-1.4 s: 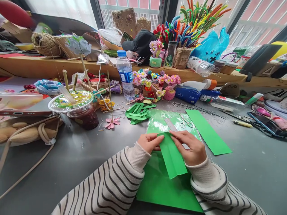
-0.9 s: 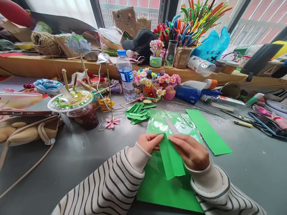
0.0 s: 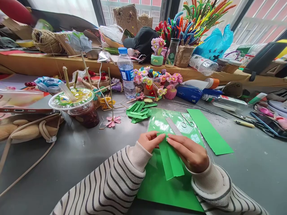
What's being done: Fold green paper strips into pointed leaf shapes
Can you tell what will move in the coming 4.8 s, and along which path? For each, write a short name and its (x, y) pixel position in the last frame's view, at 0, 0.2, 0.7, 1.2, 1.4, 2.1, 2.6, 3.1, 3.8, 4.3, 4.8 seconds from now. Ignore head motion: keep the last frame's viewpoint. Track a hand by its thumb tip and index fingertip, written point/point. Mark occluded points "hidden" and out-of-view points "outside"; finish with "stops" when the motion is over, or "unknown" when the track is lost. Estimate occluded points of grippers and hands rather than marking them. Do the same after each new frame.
creased green paper strip: (170, 156) (170, 157) (169, 155) (168, 158) (169, 161) (167, 165) (172, 162) (171, 163) (171, 165) (172, 161) (173, 163)
left hand: (166, 135)/(162, 141) (167, 135)/(163, 140) (165, 135)/(162, 139) (168, 140)/(166, 144) (169, 141)/(166, 146) (169, 142)/(166, 146) (168, 142)/(167, 142) (168, 140)/(165, 143) (167, 141)/(164, 143) (167, 139)/(164, 142) (168, 140)/(168, 144)
right hand: (175, 146)/(167, 140) (175, 147)/(168, 141) (176, 144)/(169, 139) (173, 142)/(173, 145) (173, 143)/(174, 146) (171, 147)/(171, 150) (174, 146)/(172, 145) (171, 144)/(171, 146) (171, 145)/(170, 148) (175, 145)/(174, 147) (176, 146)/(174, 147)

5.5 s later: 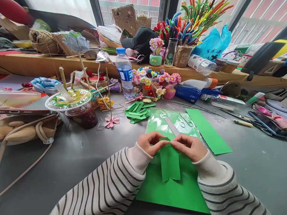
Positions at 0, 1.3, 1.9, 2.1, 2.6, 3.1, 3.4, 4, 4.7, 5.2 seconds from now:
creased green paper strip: (170, 159) (166, 159) (166, 163) (165, 166) (166, 166) (167, 165) (167, 169) (167, 168) (160, 157) (171, 156)
left hand: (168, 143)/(165, 142) (165, 132)/(176, 149) (169, 138)/(176, 150) (171, 143)/(175, 150) (171, 144)/(172, 149) (169, 140)/(176, 149) (170, 143)/(173, 147) (171, 142)/(173, 148) (166, 135)/(170, 141) (171, 143)/(171, 141)
right hand: (171, 143)/(173, 146) (173, 144)/(172, 146) (172, 147)/(171, 150) (172, 146)/(172, 148) (173, 143)/(173, 146) (173, 144)/(173, 146) (173, 143)/(172, 146) (172, 142)/(171, 144) (170, 150)/(170, 138) (177, 141)/(173, 139)

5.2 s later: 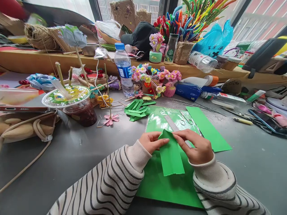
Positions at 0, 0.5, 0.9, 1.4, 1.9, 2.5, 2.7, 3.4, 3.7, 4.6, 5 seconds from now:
creased green paper strip: (170, 153) (165, 154) (173, 156) (171, 157) (171, 157) (170, 158) (167, 157) stops
left hand: (171, 141)/(171, 139) (167, 135)/(164, 137) (166, 134)/(165, 135) (165, 134)/(160, 128) (165, 133)/(160, 128) (165, 134)/(159, 129) (165, 133)/(159, 129) (165, 134)/(156, 131) (165, 133)/(158, 129) stops
right hand: (177, 138)/(173, 136) (175, 139)/(173, 139) (175, 139)/(172, 139) (174, 142)/(167, 136) (175, 144)/(167, 138) (175, 145)/(167, 138) (175, 146)/(166, 140) (172, 148)/(166, 141) (169, 145)/(168, 143) stops

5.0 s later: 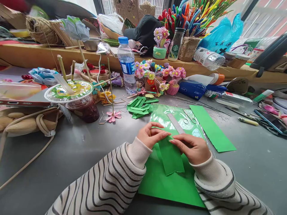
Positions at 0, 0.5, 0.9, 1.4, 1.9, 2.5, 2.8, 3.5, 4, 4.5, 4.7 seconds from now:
creased green paper strip: (170, 155) (171, 156) (171, 156) (170, 159) (172, 159) (172, 161) (173, 161) (173, 163) (175, 161) (175, 162) (171, 158)
left hand: (169, 133)/(163, 128) (169, 133)/(161, 129) (169, 133)/(159, 129) (170, 136)/(160, 130) (169, 133)/(163, 129) (170, 135)/(163, 129) (169, 135)/(160, 129) (169, 136)/(156, 131) (170, 136)/(161, 129) (170, 136)/(161, 129) (169, 134)/(160, 128)

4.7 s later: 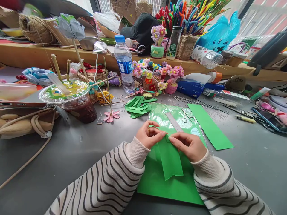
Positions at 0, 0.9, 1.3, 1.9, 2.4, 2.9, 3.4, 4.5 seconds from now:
creased green paper strip: (170, 157) (165, 170) (163, 168) (165, 165) (164, 166) (163, 162) (164, 160) (166, 158)
left hand: (167, 134)/(158, 127) (172, 151)/(169, 152) (172, 150)/(166, 150) (173, 151)/(167, 151) (173, 150)/(166, 150) (172, 145)/(173, 144) (172, 143)/(171, 144) (171, 139)/(170, 144)
right hand: (170, 139)/(169, 142) (170, 145)/(176, 150) (171, 145)/(176, 152) (170, 143)/(177, 148) (171, 142)/(176, 150) (173, 141)/(174, 147) (175, 143)/(174, 144) (176, 143)/(173, 142)

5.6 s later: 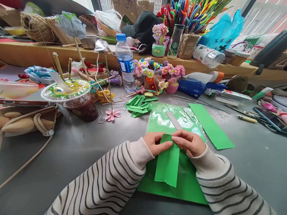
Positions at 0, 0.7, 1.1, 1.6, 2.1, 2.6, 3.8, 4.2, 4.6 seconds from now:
creased green paper strip: (168, 161) (164, 171) (171, 137) (163, 122) (162, 122) (168, 122) (171, 121) stops
left hand: (174, 144)/(173, 147) (174, 154)/(168, 156) (163, 125)/(167, 129) (169, 130)/(167, 137) (171, 133)/(169, 136) (169, 131)/(166, 139) (172, 137)/(162, 131) (173, 138)/(163, 131) (174, 141)/(163, 129)
right hand: (173, 138)/(173, 138) (172, 143)/(173, 143) (184, 127)/(184, 129) (179, 131)/(180, 134) (175, 135)/(178, 142) (172, 137)/(174, 147) (178, 135)/(175, 136) (176, 136)/(175, 134) (175, 136)/(175, 135)

